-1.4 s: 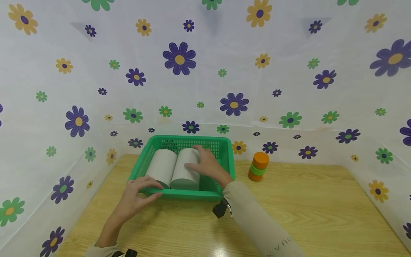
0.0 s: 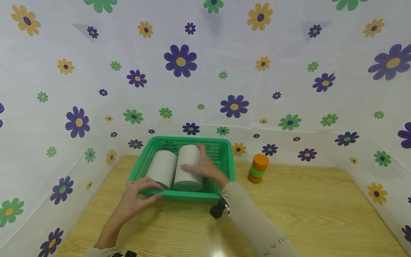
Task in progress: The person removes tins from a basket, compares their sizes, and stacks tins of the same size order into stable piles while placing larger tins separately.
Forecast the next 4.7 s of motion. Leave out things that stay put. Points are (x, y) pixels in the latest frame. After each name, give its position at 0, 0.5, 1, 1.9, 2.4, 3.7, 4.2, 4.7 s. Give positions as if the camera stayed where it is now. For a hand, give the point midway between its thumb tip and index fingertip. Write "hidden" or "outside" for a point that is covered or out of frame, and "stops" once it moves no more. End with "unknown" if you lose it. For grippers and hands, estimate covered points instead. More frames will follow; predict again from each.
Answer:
large white tin: (189, 168) (194, 161) (200, 158) (215, 166) (228, 165) (278, 153) (298, 150) (307, 152)
right hand: (191, 153) (197, 147) (205, 145) (220, 158) (233, 159) (285, 153) (305, 151) (313, 153)

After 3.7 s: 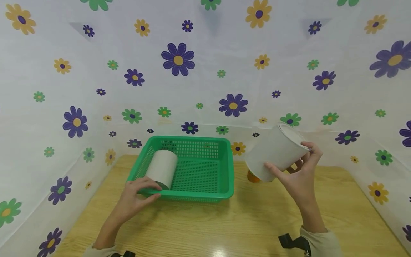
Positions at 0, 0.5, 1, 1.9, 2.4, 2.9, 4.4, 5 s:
large white tin: (277, 153) (297, 149) (307, 152) (294, 165) (289, 169) (287, 167) stops
right hand: (284, 153) (304, 150) (313, 152) (298, 160) (290, 164) (288, 163) (295, 157) (288, 154)

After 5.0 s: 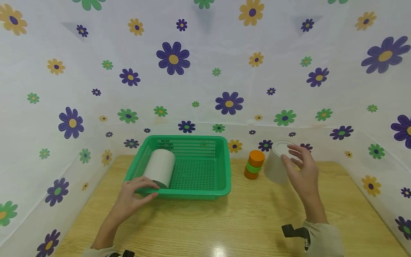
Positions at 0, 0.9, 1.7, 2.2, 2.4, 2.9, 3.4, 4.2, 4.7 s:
large white tin: (159, 168) (159, 168) (159, 168) (159, 168) (159, 168) (158, 168) (157, 168) (160, 166) (167, 163)
right hand: (284, 150) (241, 156) (199, 158) (179, 157) (174, 156) (166, 155) (163, 154) (164, 153) (171, 147)

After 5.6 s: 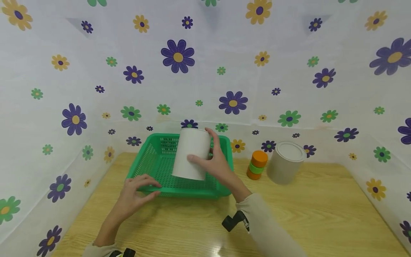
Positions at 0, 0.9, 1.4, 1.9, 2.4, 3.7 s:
large white tin: (191, 154) (233, 167) (255, 175) (277, 183) (286, 188) (296, 193)
right hand: (200, 141) (244, 155) (266, 166) (287, 177) (294, 183) (301, 187)

